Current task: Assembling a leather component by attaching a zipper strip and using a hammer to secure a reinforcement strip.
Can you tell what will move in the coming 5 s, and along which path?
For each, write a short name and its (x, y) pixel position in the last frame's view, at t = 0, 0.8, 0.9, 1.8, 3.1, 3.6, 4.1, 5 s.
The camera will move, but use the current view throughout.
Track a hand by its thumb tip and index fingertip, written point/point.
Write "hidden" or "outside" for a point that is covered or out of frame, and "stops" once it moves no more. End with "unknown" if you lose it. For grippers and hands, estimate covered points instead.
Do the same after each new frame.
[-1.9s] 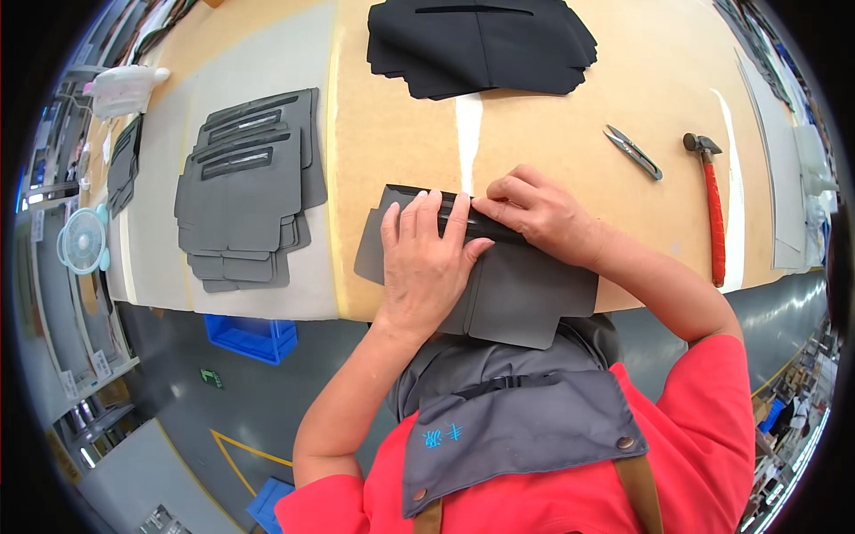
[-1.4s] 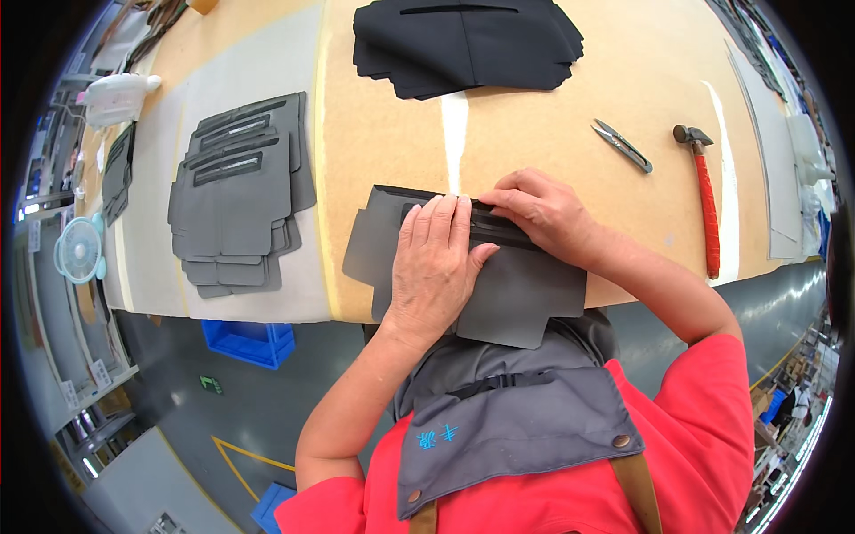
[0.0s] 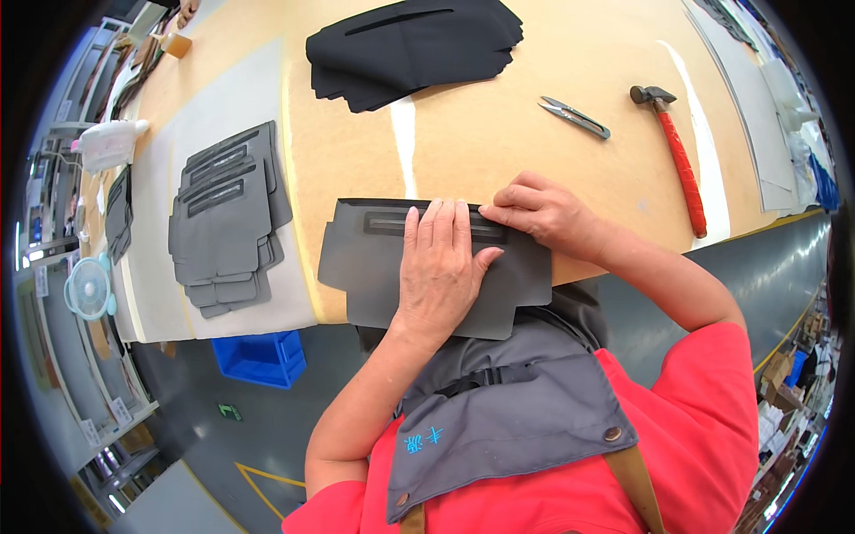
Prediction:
gray leather panel with slot: (436, 264) (430, 264) (430, 264) (474, 219) (456, 218) (462, 220) (473, 219) (463, 206)
metal thread snips: (576, 117) (576, 117) (576, 117) (456, 155) (454, 225) (456, 229) (469, 163) hidden
left hand: (498, 251)/(471, 206) (507, 253)/(502, 213) (499, 248)/(496, 210) (425, 218)/(427, 217) (409, 225)/(415, 229) (416, 226)/(423, 231) (419, 210)/(415, 212) (393, 215)/(406, 214)
right hand: (516, 220)/(486, 207) (542, 232)/(516, 220) (537, 222)/(514, 214) (451, 165)/(444, 183) (474, 240)/(457, 206) (479, 239)/(466, 213) (440, 166)/(457, 175) (473, 210)/(452, 187)

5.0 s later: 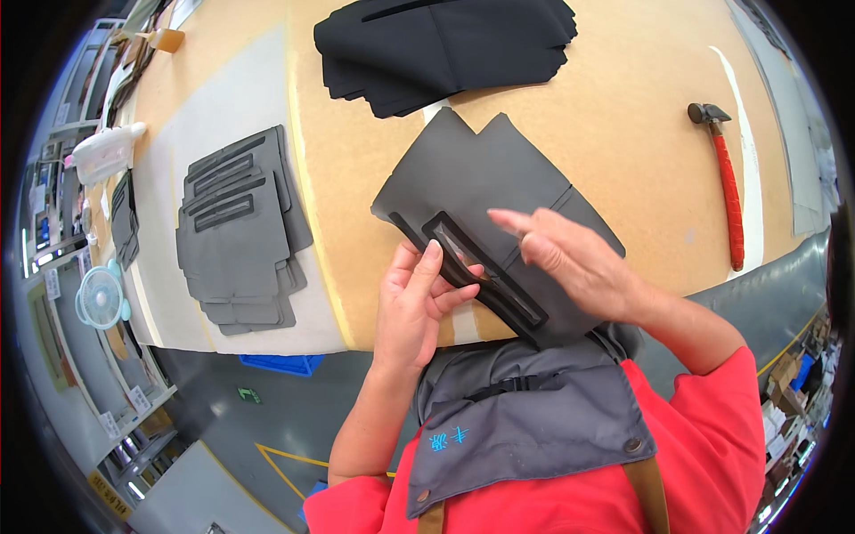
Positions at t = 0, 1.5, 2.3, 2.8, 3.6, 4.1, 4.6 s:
gray leather panel with slot: (508, 232) (510, 237) (495, 224) (491, 217) (516, 225) stops
metal thread snips: hidden (481, 260) (513, 257) (520, 258) (507, 300) (503, 301) (501, 305)
left hand: (429, 242)/(443, 237) (449, 259)/(453, 248) (411, 255)/(421, 256) (411, 262)/(424, 276) (454, 293)/(461, 294) (460, 301)/(461, 294) (463, 305)/(466, 300)
right hand: (522, 245)/(497, 211) (502, 262)/(479, 258) (493, 273)/(503, 259) (501, 283)/(514, 266) (528, 302)/(515, 310) (518, 298)/(513, 312) (518, 304)/(514, 318)

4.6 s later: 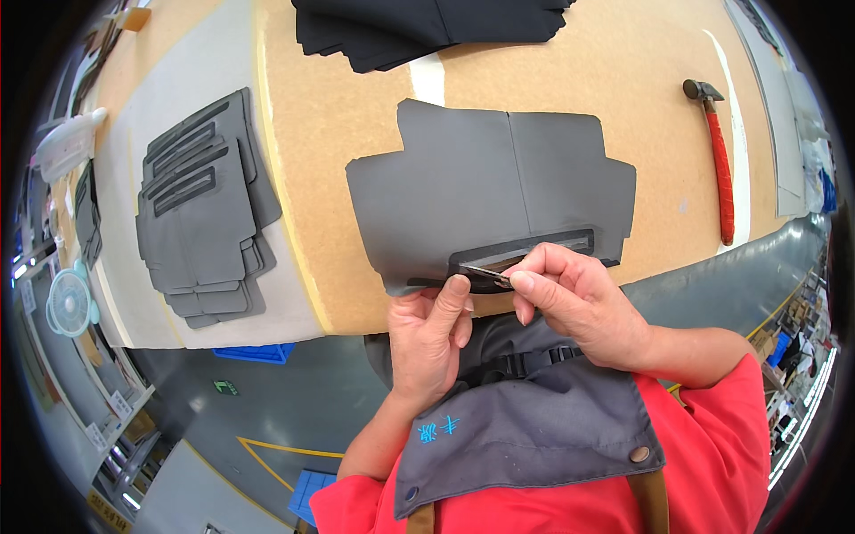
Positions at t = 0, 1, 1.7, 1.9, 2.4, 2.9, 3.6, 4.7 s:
gray leather panel with slot: (509, 194) (525, 174) (520, 250) (519, 256) (514, 244) (515, 249) (518, 250) (538, 228)
metal thread snips: (497, 278) (522, 289) (501, 159) (504, 166) (514, 199) (519, 209) (520, 212) (526, 234)
left hand: (454, 279)/(457, 273) (485, 72)/(454, 58) (465, 228)/(451, 195) (468, 231)/(464, 211) (456, 216)/(449, 206) (467, 225)/(463, 216) (472, 228)/(469, 219) (469, 232)/(474, 211)
right hand: (517, 275)/(511, 292) (524, 281)/(518, 276) (489, 193)/(503, 179) (490, 186)/(498, 186) (534, 202)/(518, 182) (523, 209)/(521, 211) (523, 211)/(523, 214) (547, 233)/(531, 234)

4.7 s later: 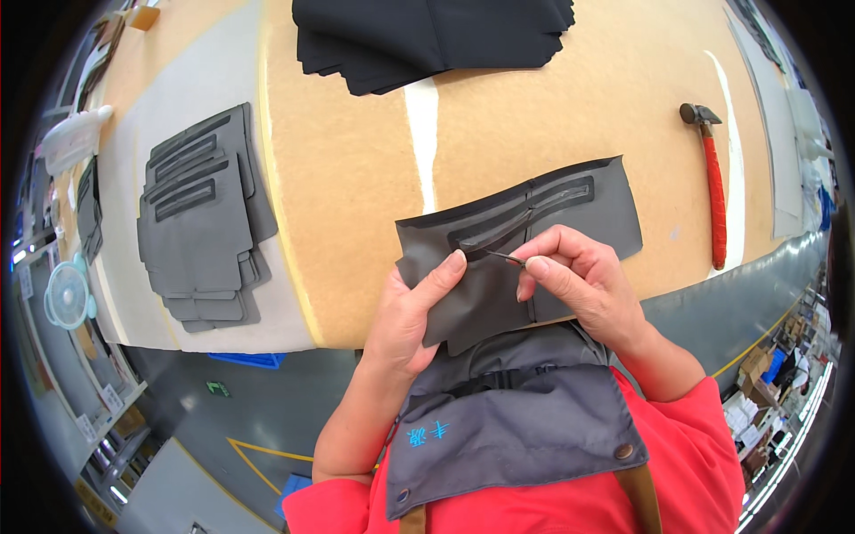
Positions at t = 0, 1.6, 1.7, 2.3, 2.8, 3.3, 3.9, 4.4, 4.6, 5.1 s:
gray leather panel with slot: (524, 254) hidden (524, 276) (521, 281) (488, 279) (482, 284) stops
metal thread snips: (512, 259) (506, 265) (506, 266) (541, 244) (648, 80) stops
right hand: (532, 260)/(516, 259) (518, 266)/(516, 273) (517, 267)/(515, 274) (546, 250)/(538, 255) (451, 239)/(451, 219) (448, 238)/(440, 236) (458, 238)/(442, 207) (463, 259)/(441, 240) stops

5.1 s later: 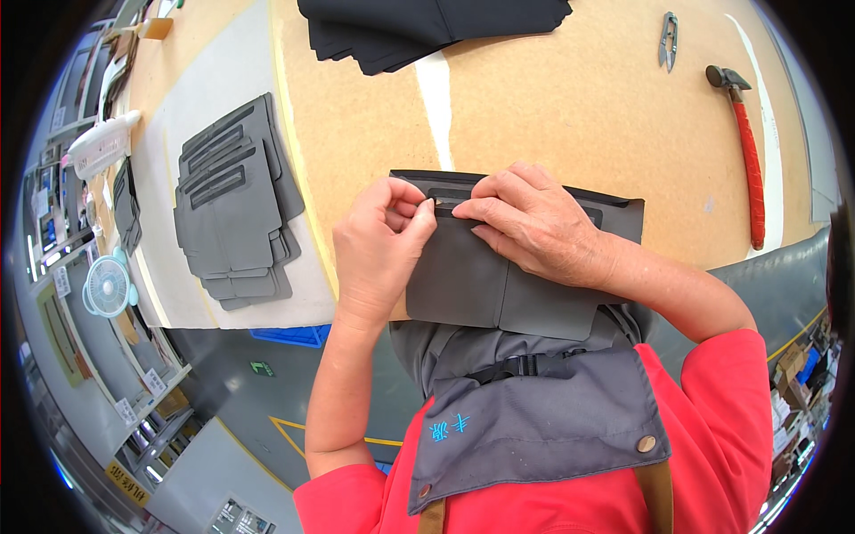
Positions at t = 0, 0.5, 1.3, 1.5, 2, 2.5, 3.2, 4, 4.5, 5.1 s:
gray leather panel with slot: (508, 256) (510, 249) (496, 241) (497, 236) (495, 237) (494, 233) (497, 228) (498, 232) (496, 246) (512, 237)
left hand: (423, 204)/(414, 200) (429, 212)/(409, 208) (527, 186)/(517, 186) (532, 187)/(525, 191) (530, 189)/(527, 186) (508, 235)/(512, 224) (511, 234)/(516, 221) (405, 231)/(360, 199) (438, 240)/(442, 216) (430, 202)/(423, 198)
right hand: (486, 231)/(465, 212) (575, 174)/(569, 139) (554, 189)/(554, 178) (548, 196)/(554, 181) (555, 175)/(561, 170) (564, 163)/(573, 164) (569, 160)/(579, 151) (494, 184)/(509, 164) (495, 166)/(497, 143) (480, 200)/(478, 185)

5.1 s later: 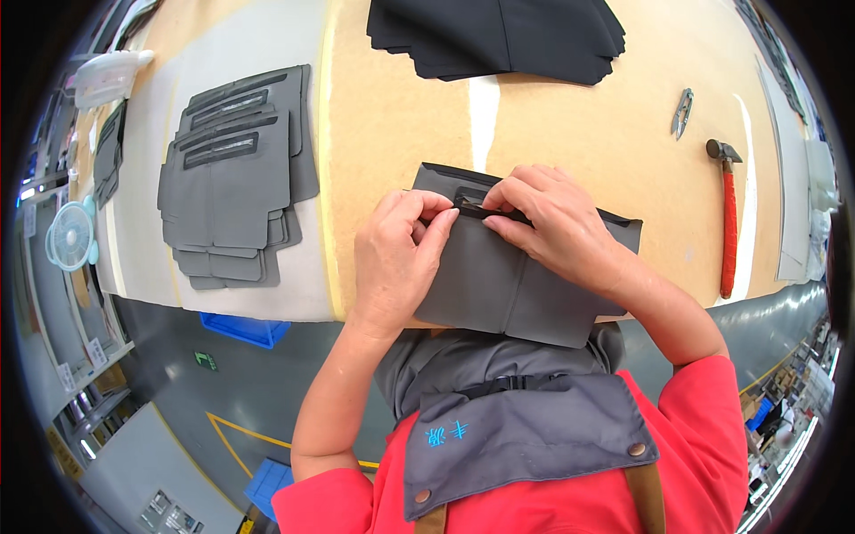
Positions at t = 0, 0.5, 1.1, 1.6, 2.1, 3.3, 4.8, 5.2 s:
gray leather panel with slot: (521, 260) (522, 262) (519, 264) (520, 265) (510, 263) (509, 269) (505, 274) (504, 278)
left hand: (450, 214)/(443, 209) (448, 213)/(439, 207) (448, 206)/(436, 199) (452, 204)/(441, 200) (445, 200)/(432, 195) (441, 244)/(468, 215) (459, 263)/(486, 229) (472, 275)/(501, 239)
right hand: (496, 222)/(499, 207) (504, 228)/(479, 209) (509, 236)/(471, 209) (508, 239)/(478, 206) (502, 236)/(473, 205) (519, 241)/(503, 221) (532, 247)/(527, 235) (541, 259)/(524, 241)

